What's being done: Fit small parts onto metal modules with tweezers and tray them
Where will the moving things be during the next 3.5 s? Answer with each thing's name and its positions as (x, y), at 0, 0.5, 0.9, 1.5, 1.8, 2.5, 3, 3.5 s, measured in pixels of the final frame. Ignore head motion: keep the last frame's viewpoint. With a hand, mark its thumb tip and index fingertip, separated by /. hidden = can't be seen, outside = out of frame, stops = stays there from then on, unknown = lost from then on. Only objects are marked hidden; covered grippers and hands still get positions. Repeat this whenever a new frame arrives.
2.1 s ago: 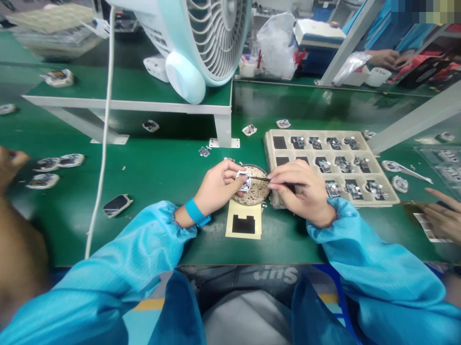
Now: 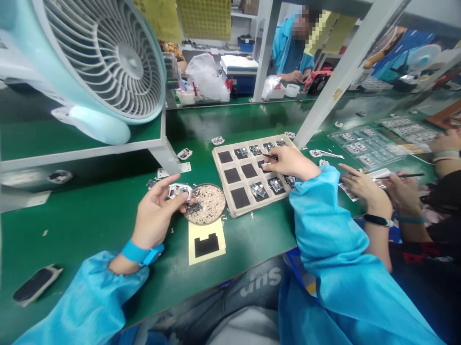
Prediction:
black tweezers: (233, 179) (240, 172) (216, 195) (210, 195) (210, 194) (212, 193) stops
white metal module housing: (179, 193) (189, 202) (194, 202) stops
small circuit board: (265, 166) (221, 186) (194, 208) (194, 203) stops
left hand: (191, 194)/(182, 176) (197, 198)/(196, 192) (193, 198)/(197, 193) (189, 201)/(195, 186) (195, 205)/(196, 185) (191, 202)/(195, 185) (198, 206)/(196, 186) (201, 207)/(198, 186)
right hand: (265, 167)/(269, 164) (222, 183)/(228, 179) (199, 210)/(208, 206) (196, 201)/(209, 205) (197, 201)/(211, 205) (197, 203)/(209, 205) (198, 200)/(212, 204) (197, 199)/(211, 203)

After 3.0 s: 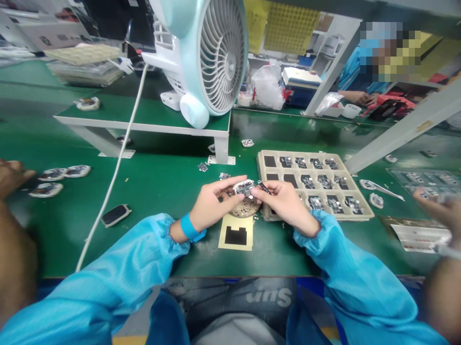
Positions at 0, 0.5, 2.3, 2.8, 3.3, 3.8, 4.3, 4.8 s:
black tweezers: (264, 188) (264, 187) hidden hidden hidden hidden hidden (293, 191)
white metal module housing: (243, 188) (242, 189) hidden hidden (266, 187) (255, 189) (231, 172) (159, 147)
white metal module housing: (212, 148) (212, 148) (212, 148) (212, 148) (212, 148) (212, 148) (212, 148) (219, 162)

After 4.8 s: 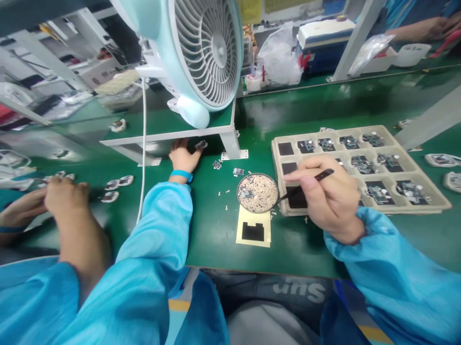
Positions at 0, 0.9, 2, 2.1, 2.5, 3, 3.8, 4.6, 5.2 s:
black tweezers: (306, 185) (263, 207) (277, 186) (277, 185) (274, 187) (277, 187) hidden (280, 175) (273, 176)
white metal module housing: (219, 157) (241, 189) (244, 192) (244, 191) (244, 191) (241, 189) (244, 189) (241, 182) (243, 184)
small circuit board: (306, 147) (306, 147) (306, 147) (306, 147) (306, 147) (306, 147) (308, 144) (247, 185) (247, 185)
left hand: (206, 149)/(197, 143) (250, 185)/(248, 177) (251, 189)/(245, 184) (251, 189)/(245, 184) (252, 188)/(246, 183) (246, 182)/(243, 182) (251, 186)/(248, 181) (244, 190)/(245, 169) (248, 194)/(246, 171)
right hand: (302, 179)/(284, 179) (257, 213)/(259, 209) (273, 188)/(272, 187) (272, 188)/(272, 188) (271, 190)/(270, 189) (273, 190)/(273, 189) (314, 145)/(314, 140) (256, 184)/(260, 182) (249, 185)/(259, 192)

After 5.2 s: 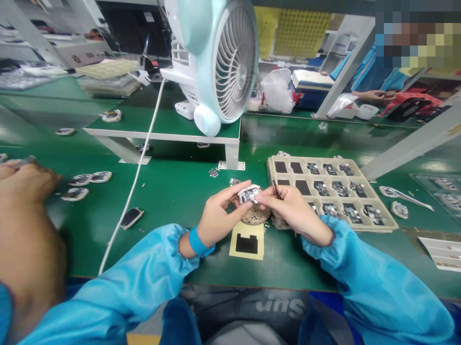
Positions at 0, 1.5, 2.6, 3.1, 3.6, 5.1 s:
black tweezers: (277, 190) (273, 197) hidden (289, 180) (270, 204) (279, 196)
white metal module housing: (249, 195) (259, 199) (252, 199) (191, 152) stops
white metal module housing: (204, 145) (204, 145) (204, 145) (193, 147) (188, 149) (244, 201)
left hand: (251, 205)/(250, 183) (251, 206)/(252, 200) (244, 201)/(251, 197) unknown
right hand: (255, 196)/(261, 204) (252, 204)/(259, 204) (258, 207)/(254, 202) (287, 183)/(274, 180) (262, 208)/(262, 208) (271, 199)/(269, 197)

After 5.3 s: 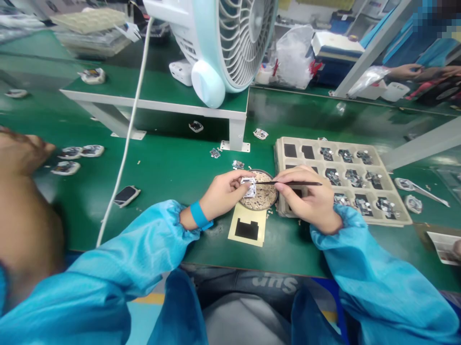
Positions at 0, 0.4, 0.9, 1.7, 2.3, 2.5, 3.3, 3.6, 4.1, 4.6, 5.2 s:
black tweezers: (288, 183) (286, 182) (290, 185) (287, 179) hidden hidden (304, 184) (292, 182) (290, 181) (289, 181) (284, 184)
white metal module housing: (248, 187) (248, 186) (249, 185) (253, 181) (261, 183) (263, 189) (259, 186) (263, 188) (262, 187) (264, 188) (266, 191)
small circuit board: (333, 176) (333, 176) (333, 176) (333, 176) (333, 176) (334, 174) (263, 191) (259, 185) stops
left hand: (251, 185)/(255, 177) (252, 185)/(255, 177) (251, 180)/(258, 173) (248, 178)/(255, 169) (253, 185)/(249, 171) (258, 189)/(253, 178) (256, 190)/(260, 172) (261, 201)/(263, 168) (265, 198)/(263, 167) (261, 195)/(264, 169) (265, 195)/(266, 175)
right hand: (277, 184)/(276, 184) (276, 186)/(275, 184) (278, 187)/(277, 184) (277, 183)/(277, 179) (377, 136)/(357, 146) (334, 168)/(337, 172) (274, 191)/(275, 189) (266, 188)/(270, 194) (267, 185)/(272, 193) (268, 183)/(271, 192) (261, 191)/(263, 183)

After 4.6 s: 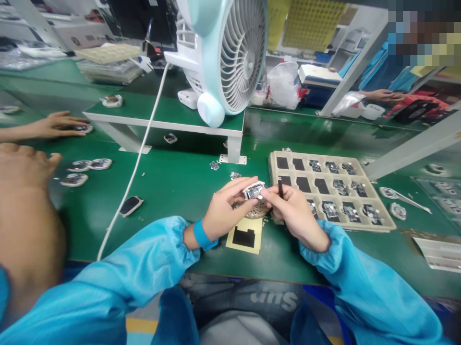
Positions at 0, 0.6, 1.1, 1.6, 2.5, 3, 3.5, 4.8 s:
black tweezers: (280, 189) (276, 192) (276, 193) (285, 190) (311, 185) (332, 181) (277, 205) (288, 199)
white metal module housing: (254, 191) (254, 193) (257, 194) (256, 198) (232, 174) hidden hidden (188, 148)
white metal module housing: (249, 147) (249, 147) (249, 147) (249, 147) (249, 147) (249, 147) hidden (248, 196)
left hand: (256, 202)/(258, 179) (259, 201)/(260, 184) (259, 200)/(262, 190) (253, 201)/(258, 195) (229, 177)/(234, 171) unknown
right hand: (261, 191)/(265, 200) (256, 198)/(258, 191) (256, 198)/(261, 199) (264, 196)/(264, 189) (263, 198)/(260, 197) (320, 177)/(301, 177) (264, 212)/(264, 213) (275, 200)/(272, 199)

